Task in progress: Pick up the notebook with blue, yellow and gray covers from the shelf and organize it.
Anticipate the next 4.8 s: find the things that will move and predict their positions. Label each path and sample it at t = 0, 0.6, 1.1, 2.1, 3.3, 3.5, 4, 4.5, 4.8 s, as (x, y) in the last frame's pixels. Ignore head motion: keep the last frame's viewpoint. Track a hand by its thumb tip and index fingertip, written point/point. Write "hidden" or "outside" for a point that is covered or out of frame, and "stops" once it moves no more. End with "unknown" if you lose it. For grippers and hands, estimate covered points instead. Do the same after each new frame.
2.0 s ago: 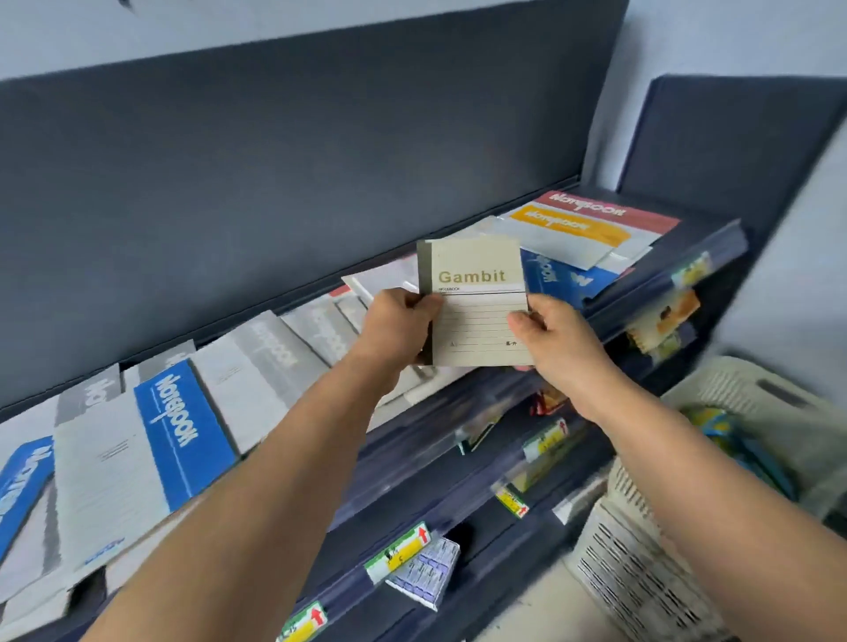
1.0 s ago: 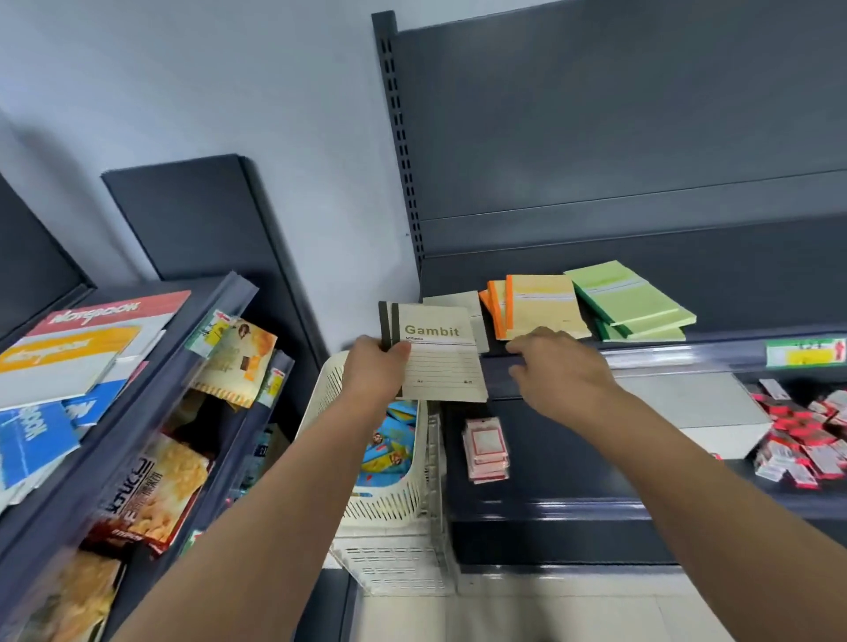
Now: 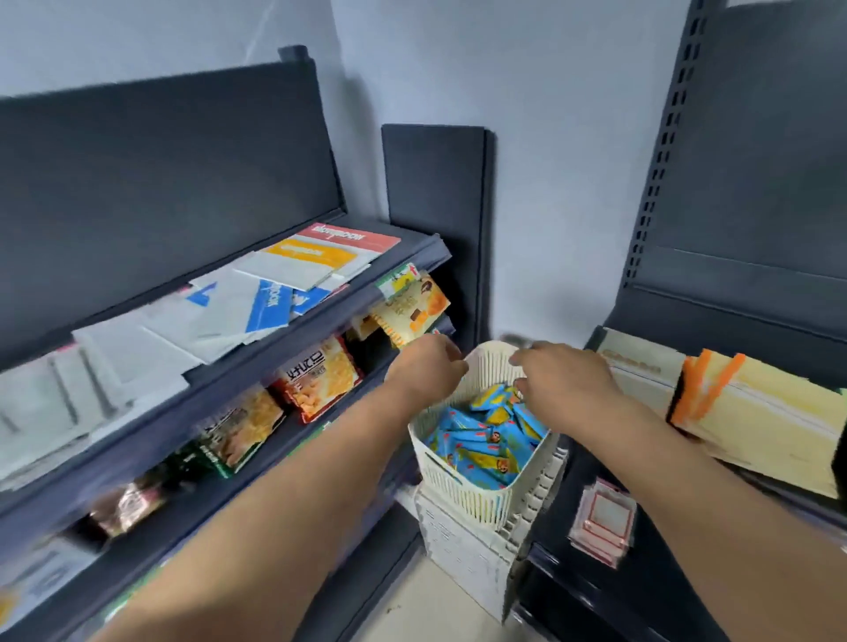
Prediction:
yellow-striped notebook: (294, 261) (294, 261) (294, 261) (269, 267) (281, 215) stops
blue-striped notebooks: (249, 304) (249, 304) (249, 304) (230, 296) (207, 301) (204, 300) (210, 298) (170, 319) (184, 312)
left hand: (463, 361)/(457, 364) (189, 363)/(186, 357) (216, 320)/(211, 309) (252, 302)/(207, 302) (175, 328)/(161, 330) (186, 322)/(156, 331) (177, 309)/(183, 321) (121, 334)/(100, 329) (168, 315)/(142, 301)
right hand: (521, 376)/(511, 361) (275, 362)/(273, 345) (284, 300)/(287, 290) (262, 302)/(272, 277) (249, 300)/(234, 298) (252, 300)/(227, 291) (265, 298)/(236, 284) (289, 283)/(264, 270) (286, 283)/(260, 272)

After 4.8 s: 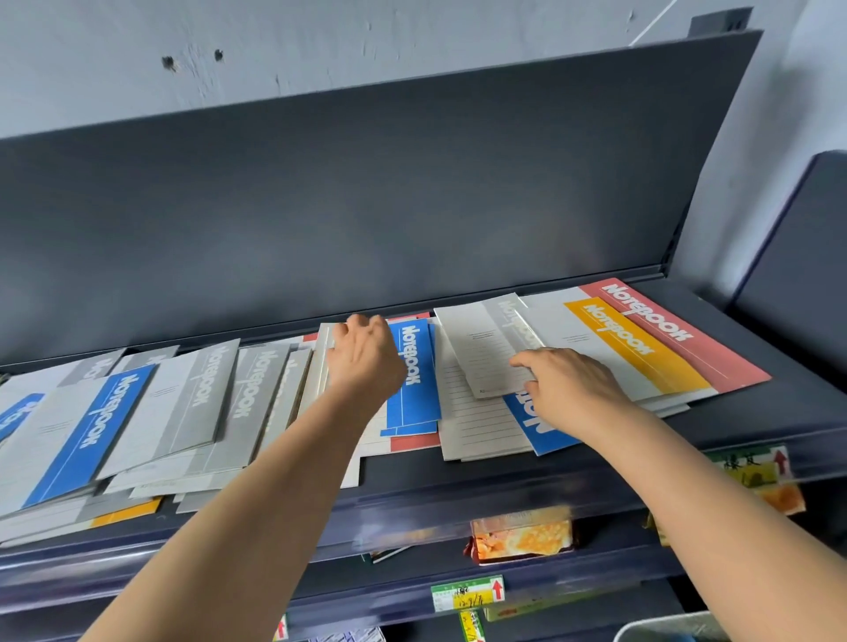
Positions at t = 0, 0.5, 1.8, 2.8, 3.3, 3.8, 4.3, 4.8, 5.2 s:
yellow-striped notebook: (609, 347) (616, 337) (425, 340) (420, 327) (490, 359) (480, 362) stops
blue-striped notebooks: (401, 375) (362, 370) stops
stack of gray-striped notebooks: (487, 344) (499, 339) (413, 273) (295, 331) (313, 350) (182, 397) (143, 405) (155, 406) (156, 394)
left hand: (391, 356)/(378, 327) (485, 354)/(470, 346) (376, 350)/(377, 344) (246, 347)/(257, 350) (260, 370)/(275, 367) (105, 440)/(126, 426) (113, 419)/(142, 426) (82, 398)/(79, 390) (142, 388)/(138, 380)
right hand: (537, 379)/(510, 346) (554, 370)/(574, 351) (476, 343)/(491, 320) (454, 327)/(460, 308) (404, 354)/(400, 330) (173, 433)/(181, 407) (151, 421)/(173, 392) (156, 434)/(213, 399) (249, 381)/(253, 349)

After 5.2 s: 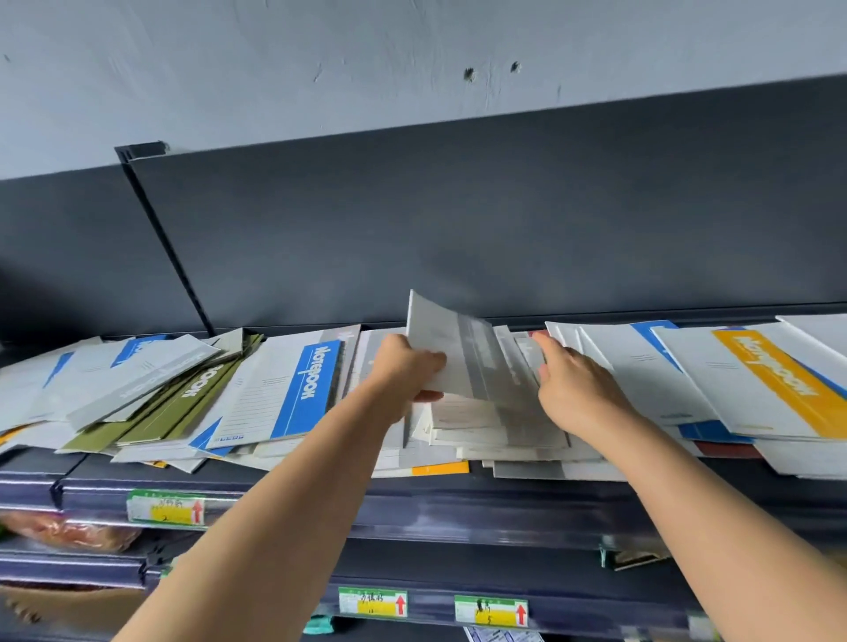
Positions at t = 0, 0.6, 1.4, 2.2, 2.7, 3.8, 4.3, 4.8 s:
stack of gray-striped notebooks: (470, 364) (506, 373) (496, 377) (453, 348) (768, 547) hidden hidden hidden
left hand: (440, 358)/(430, 351) (469, 358)/(459, 370) (467, 377)/(448, 371) (425, 383)/(422, 356) (706, 514)/(697, 484) unknown
right hand: (549, 365)/(536, 336) (546, 398)/(539, 363) (548, 399)/(539, 370) (479, 338)/(518, 317) (845, 618)/outside unknown

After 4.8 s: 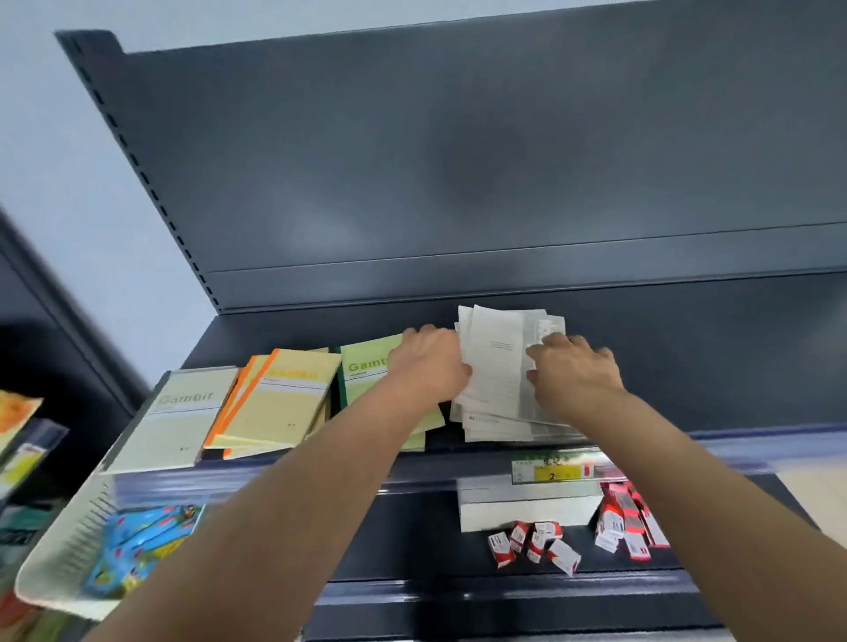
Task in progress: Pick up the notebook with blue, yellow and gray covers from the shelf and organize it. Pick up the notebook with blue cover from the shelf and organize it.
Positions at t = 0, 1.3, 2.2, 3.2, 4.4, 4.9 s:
right hand: (530, 368)/(531, 351) outside outside outside outside outside

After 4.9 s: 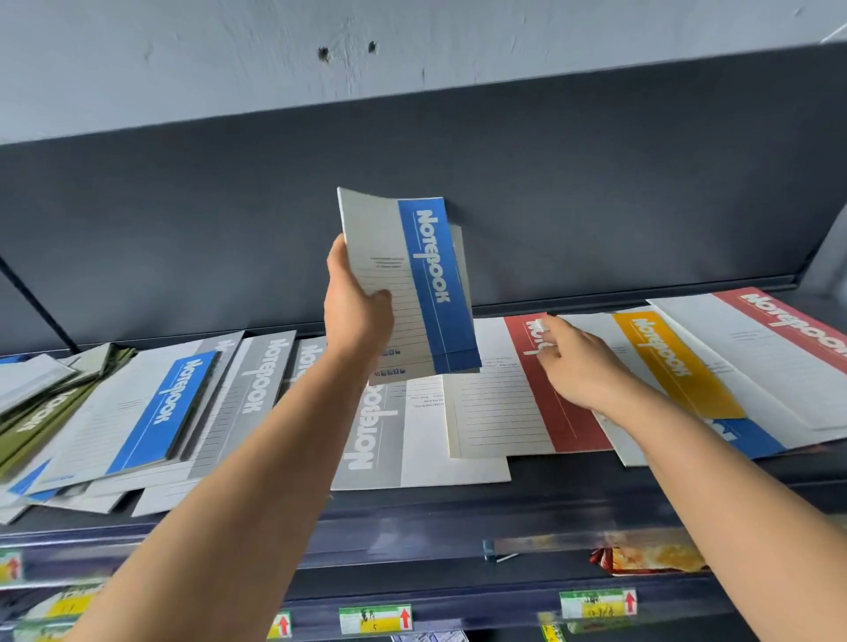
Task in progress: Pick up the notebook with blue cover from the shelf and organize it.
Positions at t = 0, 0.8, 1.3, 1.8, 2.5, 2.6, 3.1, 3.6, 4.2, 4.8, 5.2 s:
yellow-striped notebook: (648, 364) (653, 354) (576, 430) (494, 367) stops
blue-striped notebooks: (410, 285) (580, 343) (511, 363) (443, 352) (276, 372) (257, 380) (123, 406) (69, 358) (172, 390) (181, 397) (152, 382)
blue-striped notebook: (27, 475) (27, 475) (27, 475) (27, 475) (27, 475) (27, 475) (27, 475) (27, 475) (72, 434) (45, 408) (115, 397)
left hand: (372, 295)/(358, 241) (541, 343)/(551, 332) (467, 347)/(462, 337) (409, 350)/(400, 337) (237, 373)/(243, 357) (216, 376)/(223, 363) (83, 404)/(103, 390) (46, 376)/(24, 355) (98, 407)/(91, 430) (65, 397)/(56, 408) (64, 390)/(71, 377)
right hand: (541, 347)/(543, 314) (675, 377)/(683, 359) (551, 379)/(552, 352) (508, 372)/(508, 336) (299, 393)/(324, 335) (288, 394)/(307, 338) (164, 429)/(189, 400) (192, 399)/(202, 377) (216, 383)/(218, 369) (216, 379)/(223, 365) (194, 379)/(196, 349)

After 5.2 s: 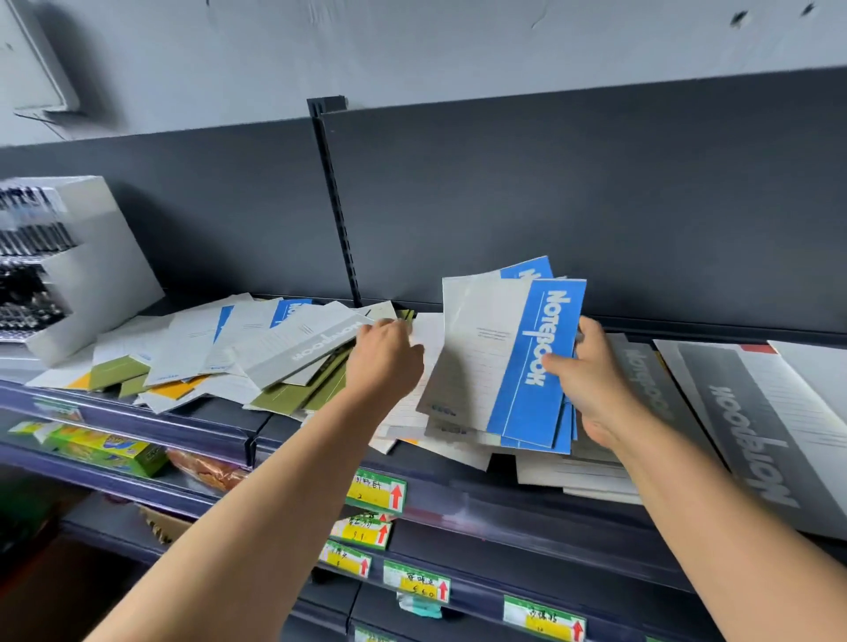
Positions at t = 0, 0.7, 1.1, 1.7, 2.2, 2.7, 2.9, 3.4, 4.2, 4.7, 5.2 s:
blue-striped notebooks: (510, 351) (396, 350) (395, 356) (417, 365) (657, 388) (834, 459) outside outside outside outside outside
gray-striped notebook: (298, 342) (326, 345) (330, 350) (350, 329) (525, 314) (618, 388) (611, 318) (729, 364) outside outside outside
blue-striped notebook: (503, 360) (374, 349) (373, 355) (395, 361) (652, 386) outside outside outside outside outside outside
left hand: (413, 341)/(406, 329) (298, 354)/(267, 347) (292, 349)/(266, 344) (305, 329)/(302, 325) (493, 321)/(490, 316) (596, 382)/(574, 363) (606, 331)/(585, 298) (715, 364)/(709, 350) outside/(837, 370) outside outside
right hand: (546, 356)/(551, 325) (426, 340)/(429, 320) (431, 347)/(429, 329) (450, 353)/(455, 329) (715, 378)/(724, 356) outside outside outside outside outside unknown

